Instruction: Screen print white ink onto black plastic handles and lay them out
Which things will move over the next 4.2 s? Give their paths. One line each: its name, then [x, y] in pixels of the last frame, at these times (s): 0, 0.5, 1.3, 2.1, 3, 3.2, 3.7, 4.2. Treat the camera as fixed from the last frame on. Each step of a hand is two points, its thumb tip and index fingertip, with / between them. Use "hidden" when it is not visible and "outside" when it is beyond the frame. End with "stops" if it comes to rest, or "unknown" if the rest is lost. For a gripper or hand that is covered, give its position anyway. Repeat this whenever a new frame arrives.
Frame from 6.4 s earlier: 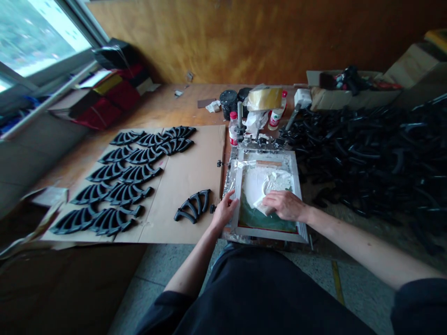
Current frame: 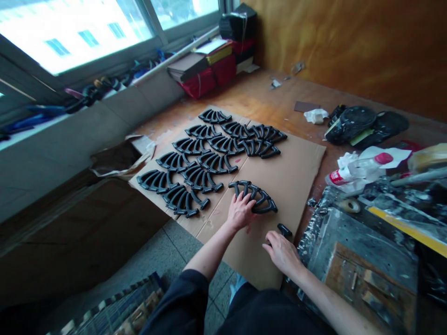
aluminium screen printing frame: [412, 221] [412, 221] [412, 221] [412, 221] [412, 221] [412, 221] [413, 290] [344, 265]
ink-covered squeegee: [437, 197] [437, 197] [437, 197] [437, 197] [437, 197] [437, 197] [437, 197] [404, 280]
black plastic handle: [268, 204] [267, 172] [284, 178] stops
black plastic handle: [261, 198] [260, 169] [264, 170] stops
black plastic handle: [253, 193] [252, 165] stops
black plastic handle: [245, 188] [247, 163] stops
black plastic handle: [237, 187] [238, 163] [247, 167] stops
black plastic handle: hidden hidden hidden outside [374, 294] [376, 294] hidden hidden
left hand: [259, 217]/[257, 202] [256, 180]/[254, 169] unknown
right hand: [266, 244]/[266, 243] [265, 247]/[263, 243] outside outside [391, 315]/[368, 292] [380, 307]/[368, 286] outside/[433, 318] [398, 289]/[395, 283]

